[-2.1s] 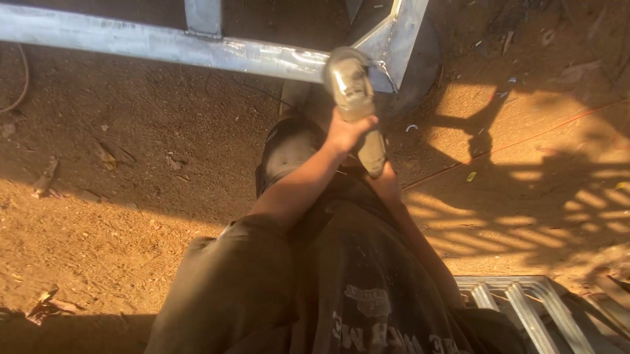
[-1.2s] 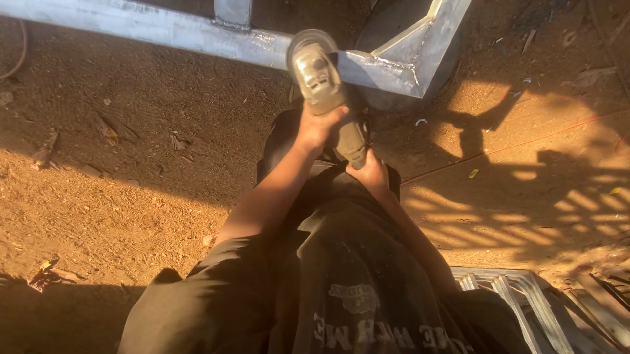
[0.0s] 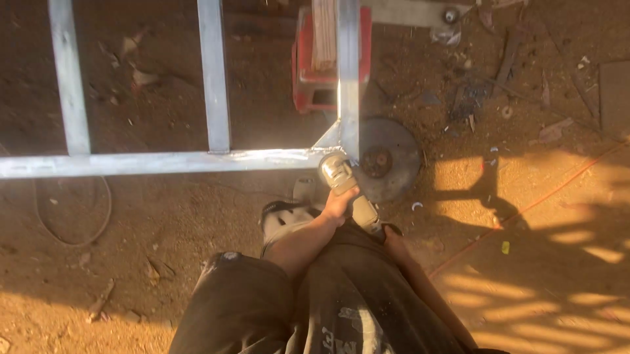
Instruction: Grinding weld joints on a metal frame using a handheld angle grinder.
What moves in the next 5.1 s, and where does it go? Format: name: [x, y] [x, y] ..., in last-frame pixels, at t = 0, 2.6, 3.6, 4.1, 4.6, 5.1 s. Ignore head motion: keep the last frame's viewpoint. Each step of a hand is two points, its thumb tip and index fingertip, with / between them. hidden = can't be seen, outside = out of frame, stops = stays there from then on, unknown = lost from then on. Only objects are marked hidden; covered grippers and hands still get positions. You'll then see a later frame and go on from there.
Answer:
grey corded angle grinder: [348, 191] outside [534, 182] [423, 131] [390, 123] [394, 39]
left hand: [361, 188]/[352, 183] outside [509, 185]/[492, 163] [419, 122]/[406, 125] [391, 112]/[382, 123] [401, 13]/[387, 41]
right hand: [368, 242]/[382, 227] outside [575, 154]/[554, 153] [497, 140]/[462, 125] [451, 104]/[432, 95] [465, 37]/[453, 27]

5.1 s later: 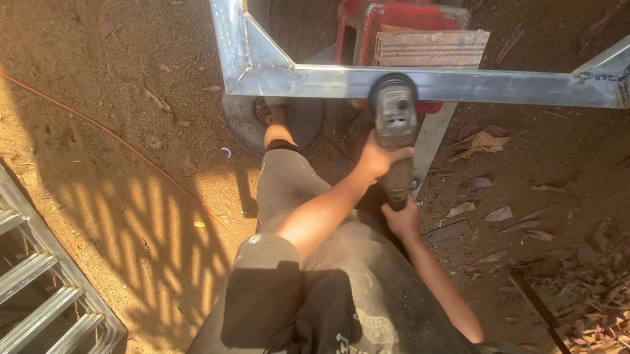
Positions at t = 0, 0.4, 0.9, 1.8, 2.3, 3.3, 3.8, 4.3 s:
grey corded angle grinder: [396, 136] [321, 125] [331, 125] [388, 136] [341, 128] [426, 120] [466, 139] [355, 139]
left hand: [419, 148]/[394, 128] [344, 133]/[335, 136] [352, 139]/[340, 135] [405, 155]/[387, 130] [356, 140]/[342, 131] [440, 140]/[417, 117] [481, 152]/[453, 124] [397, 154]/[377, 143]
right hand: [378, 206]/[392, 195] [343, 198]/[351, 181] [342, 198]/[350, 186] [362, 204]/[374, 194] [349, 203]/[358, 189] [387, 193]/[395, 189] [411, 209]/[420, 207] [379, 209]/[392, 196]

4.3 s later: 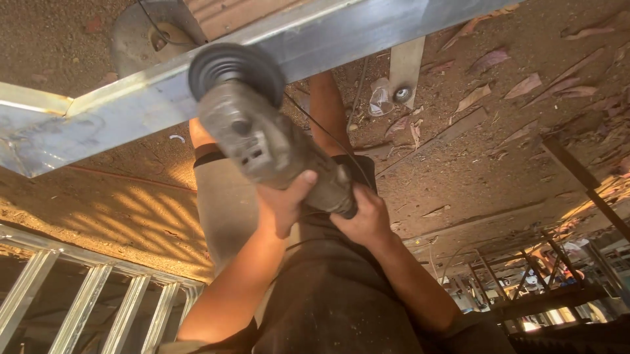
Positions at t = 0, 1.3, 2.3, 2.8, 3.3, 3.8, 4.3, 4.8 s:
grey corded angle grinder: [271, 143] [377, 100] outside outside outside outside outside outside
left hand: [323, 167]/[298, 144] [456, 130]/[418, 92] outside outside outside outside outside outside
right hand: [339, 209]/[351, 189] [404, 191]/[418, 180] [551, 133]/[556, 134] [542, 134]/[550, 128] [536, 137]/[549, 138] [543, 135]/[555, 133] [536, 138]/[550, 137] [522, 141]/[537, 136]

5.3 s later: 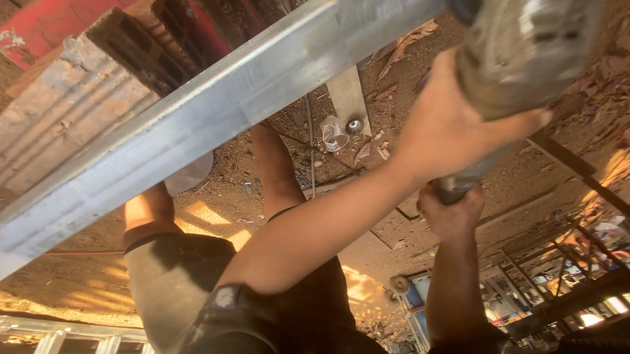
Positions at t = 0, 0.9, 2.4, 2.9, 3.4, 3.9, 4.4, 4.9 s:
grey corded angle grinder: [512, 69] [319, 162] [258, 193] [266, 195] [248, 207] [248, 203] [229, 208] [213, 198]
left hand: [524, 132]/[460, 59] [361, 209]/[329, 166] [223, 275]/[210, 211] [198, 292]/[186, 217] [191, 296]/[191, 230] [170, 305]/[174, 227] [159, 309]/[148, 244] [158, 286]/[141, 238]
right hand: [418, 188]/[424, 191] [358, 241]/[373, 225] [299, 262]/[313, 252] [305, 263]/[315, 255] [295, 270]/[304, 250] [293, 270]/[300, 254] [281, 274]/[292, 262] [295, 263]/[300, 238]

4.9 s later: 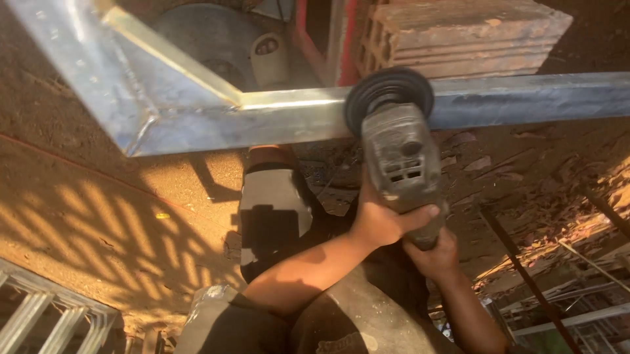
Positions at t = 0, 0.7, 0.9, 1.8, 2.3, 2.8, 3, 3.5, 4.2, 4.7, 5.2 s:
grey corded angle grinder: [403, 159] outside outside outside outside outside outside outside outside outside outside
left hand: [431, 209]/[403, 166] outside outside outside outside outside outside outside outside outside outside
right hand: [404, 240]/[420, 220] [531, 206]/[538, 204] [558, 195]/[577, 186] [583, 188]/[600, 181] [585, 187]/[604, 178] [602, 182]/[622, 169] [601, 186]/[626, 168] [595, 186]/[616, 174] [602, 186]/[619, 179] [605, 185]/[623, 176] [587, 194]/[610, 183]

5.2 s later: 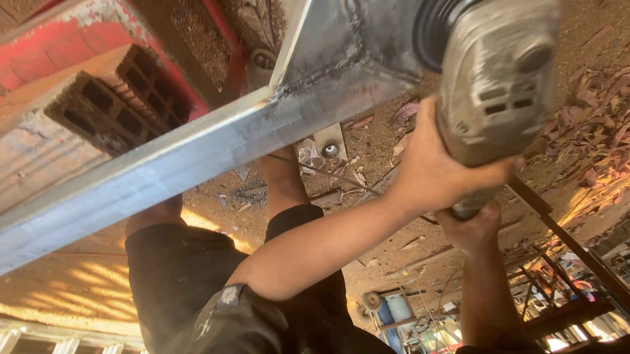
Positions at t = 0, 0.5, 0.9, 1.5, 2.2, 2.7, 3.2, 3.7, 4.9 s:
grey corded angle grinder: [492, 98] [481, 112] [351, 167] [355, 175] [347, 175] [453, 60] [454, 52] [463, 19] outside
left hand: [505, 175]/[458, 91] [506, 184]/[460, 105] [418, 223]/[392, 176] [417, 220]/[379, 180] [418, 210]/[376, 161] [508, 133]/[469, 55] [512, 122]/[437, 30] [536, 67]/outside outside
right hand: [435, 197]/[449, 182] [429, 199]/[443, 186] [376, 245]/[388, 235] [366, 260]/[375, 252] [368, 257]/[375, 243] [409, 196]/[420, 194] [412, 190]/[417, 190] [428, 174]/[432, 171] [428, 162]/[436, 157]

